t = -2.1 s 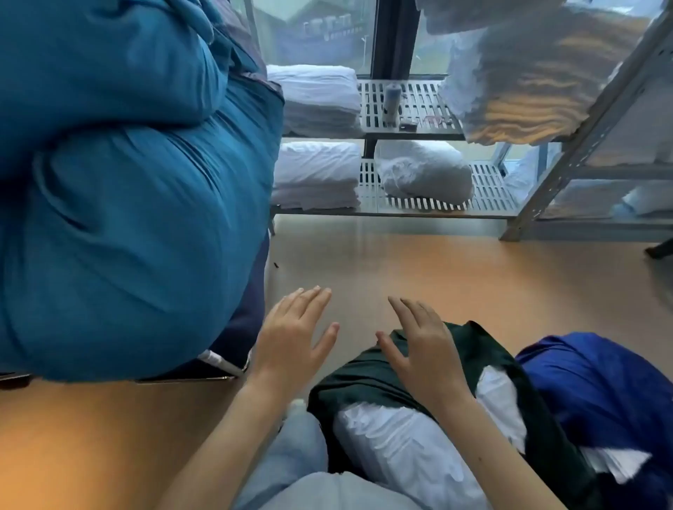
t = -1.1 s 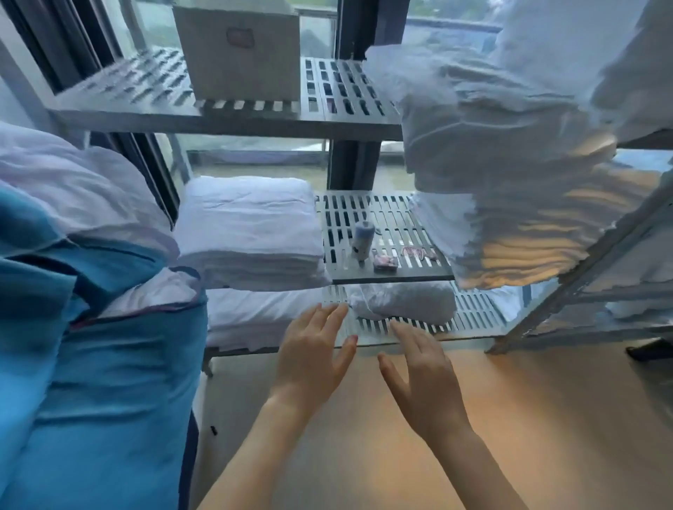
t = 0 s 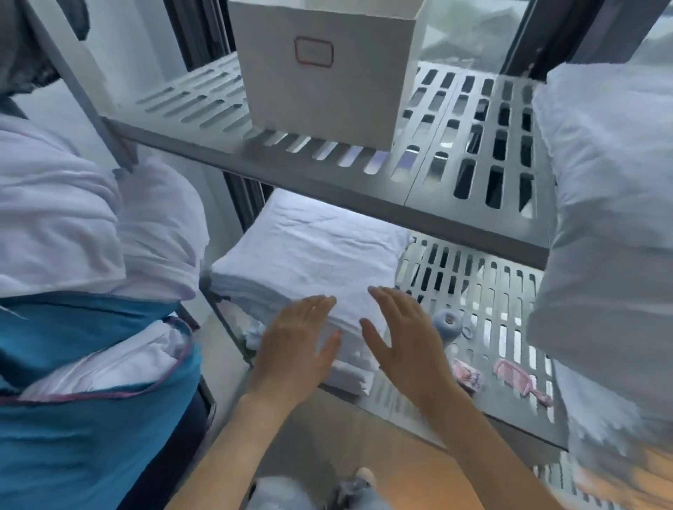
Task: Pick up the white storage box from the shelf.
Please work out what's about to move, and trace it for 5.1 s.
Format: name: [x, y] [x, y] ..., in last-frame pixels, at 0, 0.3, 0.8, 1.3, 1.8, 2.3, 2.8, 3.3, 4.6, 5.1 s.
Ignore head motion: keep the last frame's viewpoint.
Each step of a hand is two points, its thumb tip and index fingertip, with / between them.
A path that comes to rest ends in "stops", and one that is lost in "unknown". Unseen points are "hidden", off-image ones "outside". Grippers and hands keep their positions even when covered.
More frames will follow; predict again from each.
white storage box: [328, 68] [328, 68] [328, 68] [339, 70] [331, 105] [316, 162] [298, 170] [318, 173] [309, 437] [323, 348]
left hand: [341, 326]/[332, 292] [336, 229]/[326, 198] [306, 52]/outside [292, 67]/[245, 19] [267, 111]/[202, 43] [230, 206]/[136, 122] [97, 171]/[113, 112] [181, 165]/[187, 99] [219, 445]/[218, 361] [257, 346]/[261, 291]
right hand: [364, 316]/[371, 288] [375, 216]/[378, 178] [358, 67]/outside [353, 88]/[400, 44] [346, 142]/[406, 85] [334, 240]/[421, 167] [358, 232]/[391, 196] [389, 240]/[411, 180] [365, 499]/[388, 427] [365, 397]/[386, 333]

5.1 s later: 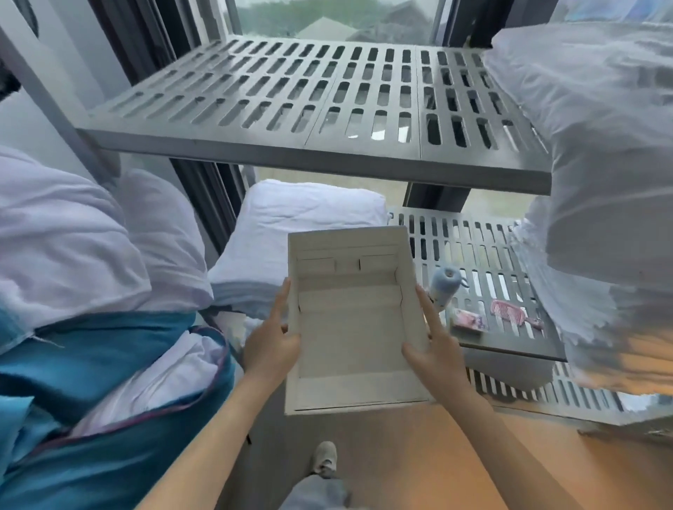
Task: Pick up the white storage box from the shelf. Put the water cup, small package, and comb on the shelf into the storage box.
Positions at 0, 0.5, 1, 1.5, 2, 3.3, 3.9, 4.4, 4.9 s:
white storage box: [354, 319] [348, 290] [360, 281] [360, 280] [359, 282] [359, 279] [364, 285] stops
cream water cup with blue lid: [443, 287] [443, 287] [443, 287] [442, 284] [448, 267] [456, 291] stops
small pink package: [467, 321] [467, 321] [467, 321] [467, 321] [467, 321] [467, 321] [465, 317] [460, 313] [373, 278]
left hand: [296, 330]/[289, 275] [303, 303]/[294, 256] [321, 308]/[316, 267] [322, 307]/[314, 269] [318, 302]/[311, 274] [323, 307]/[311, 273] [326, 309]/[311, 278] [333, 313]/[316, 282] [334, 315]/[315, 284]
right hand: [410, 347]/[417, 284] [394, 313]/[394, 260] [401, 303]/[404, 254] [433, 292]/[447, 259] [439, 276]/[455, 250] [338, 295]/[343, 267] [462, 318]/[463, 290] [458, 320]/[463, 309] [374, 289]/[375, 266]

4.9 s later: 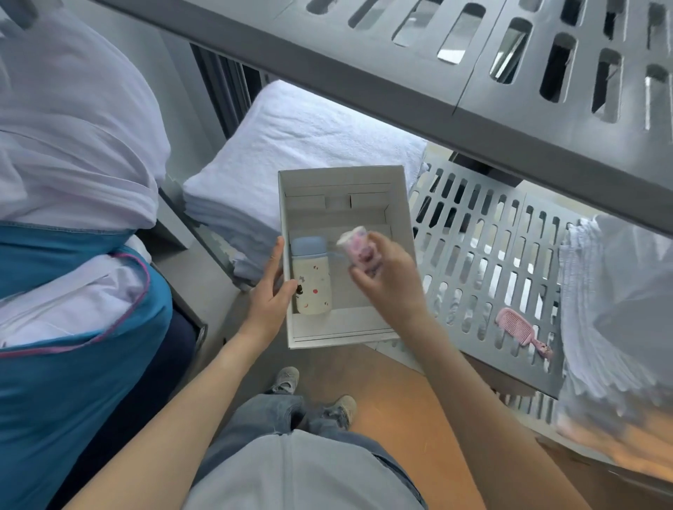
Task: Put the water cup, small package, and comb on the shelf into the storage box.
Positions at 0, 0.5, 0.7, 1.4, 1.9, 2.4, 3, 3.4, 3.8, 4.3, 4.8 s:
white storage box: [345, 258] [362, 260] [388, 262] [439, 285] [439, 284] [447, 277] [447, 281] [445, 280] [444, 278] [445, 277] [443, 288]
small pink package: [360, 249] [436, 345] stops
pink comb: [522, 330] [522, 330] [522, 330] [522, 330] [522, 330] [518, 327] [514, 324] [508, 334] [524, 321] [425, 302] [406, 322]
left hand: [295, 281]/[284, 238] [310, 286]/[299, 241] [335, 289]/[325, 243] [388, 300]/[397, 255] [392, 294]/[398, 255] [402, 282]/[405, 246] [399, 283]/[404, 247] [398, 284]/[403, 248] [399, 284]/[405, 247] [399, 286]/[404, 248] [395, 293]/[404, 252]
right hand: [352, 266]/[366, 236] [446, 287]/[468, 261] [480, 318]/[504, 297] [485, 317]/[488, 299] [494, 322]/[505, 297] [487, 322]/[499, 289] [505, 339]/[526, 314] [496, 338]/[507, 324] [511, 325]/[525, 326] [425, 303]/[446, 282] [470, 340]/[491, 303]

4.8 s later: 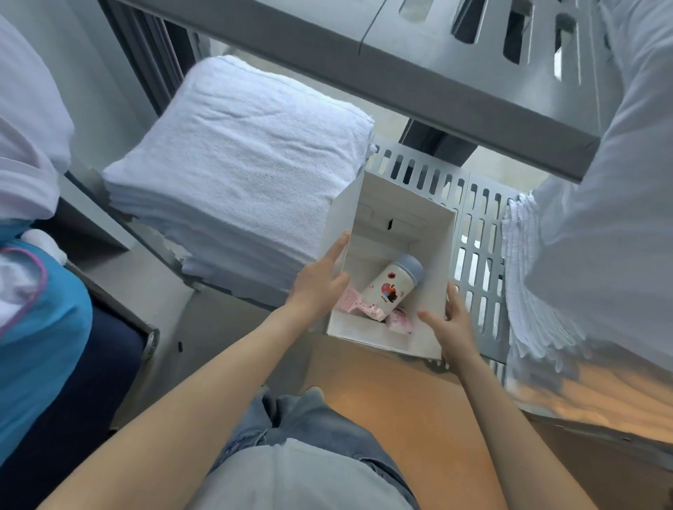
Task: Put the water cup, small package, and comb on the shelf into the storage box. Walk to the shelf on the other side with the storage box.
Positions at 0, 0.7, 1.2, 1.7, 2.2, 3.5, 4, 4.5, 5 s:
white storage box: [391, 265] [320, 315] outside outside outside outside outside outside outside
left hand: [341, 273]/[349, 230] [244, 305]/[256, 231] [246, 448]/[322, 362] outside outside outside outside outside outside
right hand: [421, 315]/[438, 276] [367, 379]/[411, 326] outside outside unknown

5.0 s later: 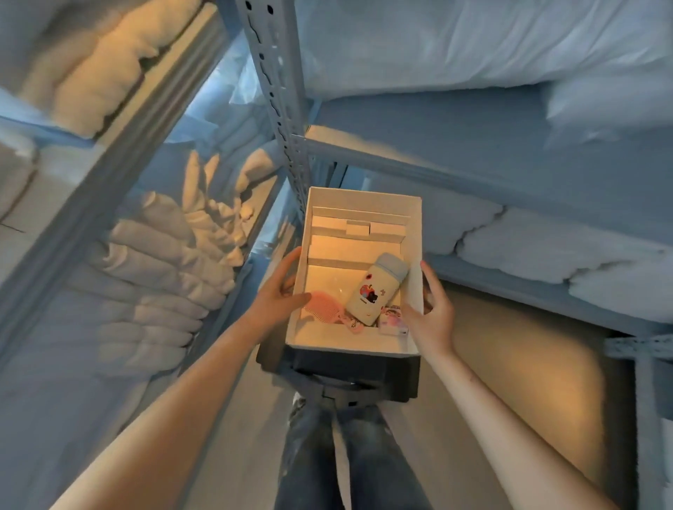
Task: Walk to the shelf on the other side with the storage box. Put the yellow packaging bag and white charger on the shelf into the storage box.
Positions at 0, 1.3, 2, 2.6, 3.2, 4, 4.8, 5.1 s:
white storage box: [357, 273] [354, 309] stops
white charger: outside outside outside outside outside outside outside [152, 399]
left hand: [310, 298]/[305, 252] [281, 297]/[268, 251] outside/[84, 500] outside outside outside unknown
right hand: [397, 299]/[419, 264] [343, 271]/[350, 218] [165, 476]/[141, 417] outside outside outside outside [81, 466]/[196, 367]

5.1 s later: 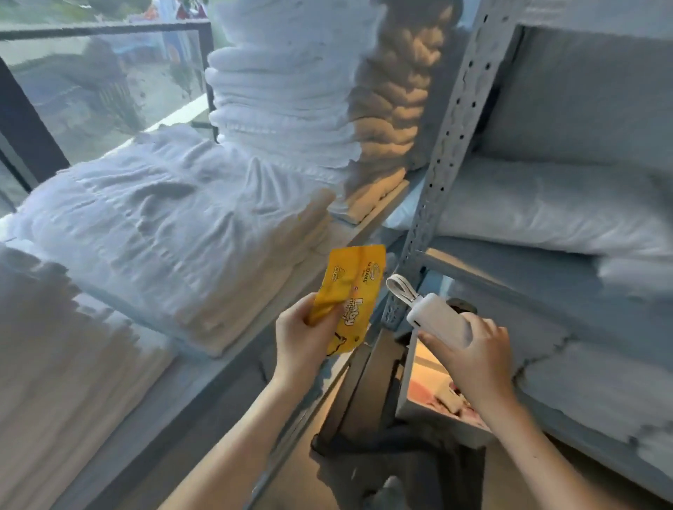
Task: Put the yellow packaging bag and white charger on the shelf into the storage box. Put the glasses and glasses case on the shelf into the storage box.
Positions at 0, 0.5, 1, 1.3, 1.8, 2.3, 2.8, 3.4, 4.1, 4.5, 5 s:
white storage box: [442, 391] [442, 391] [442, 391] [442, 391] [442, 391] [442, 391] [443, 384] [452, 377] [569, 348] outside outside
yellow packaging bag: [348, 298] [426, 320] [434, 344] [433, 351] [422, 348] stops
white charger: [440, 321] [504, 331] [477, 341] [467, 337] [451, 336] [439, 340] [449, 345] stops
left hand: [342, 305]/[345, 303] [424, 318]/[423, 309] [434, 338]/[437, 337] [440, 343]/[435, 339] [421, 354]/[404, 342] [416, 357]/[416, 349] [426, 359]/[421, 349] [430, 369]/[427, 335] [544, 300]/[556, 258] outside outside
right hand: [422, 332]/[453, 316] [490, 341]/[515, 333] [469, 340]/[490, 350] [458, 336]/[479, 344] [443, 339]/[462, 341] [435, 347]/[451, 341] [479, 355]/[487, 337] [501, 382]/[507, 352] [639, 362]/outside outside unknown

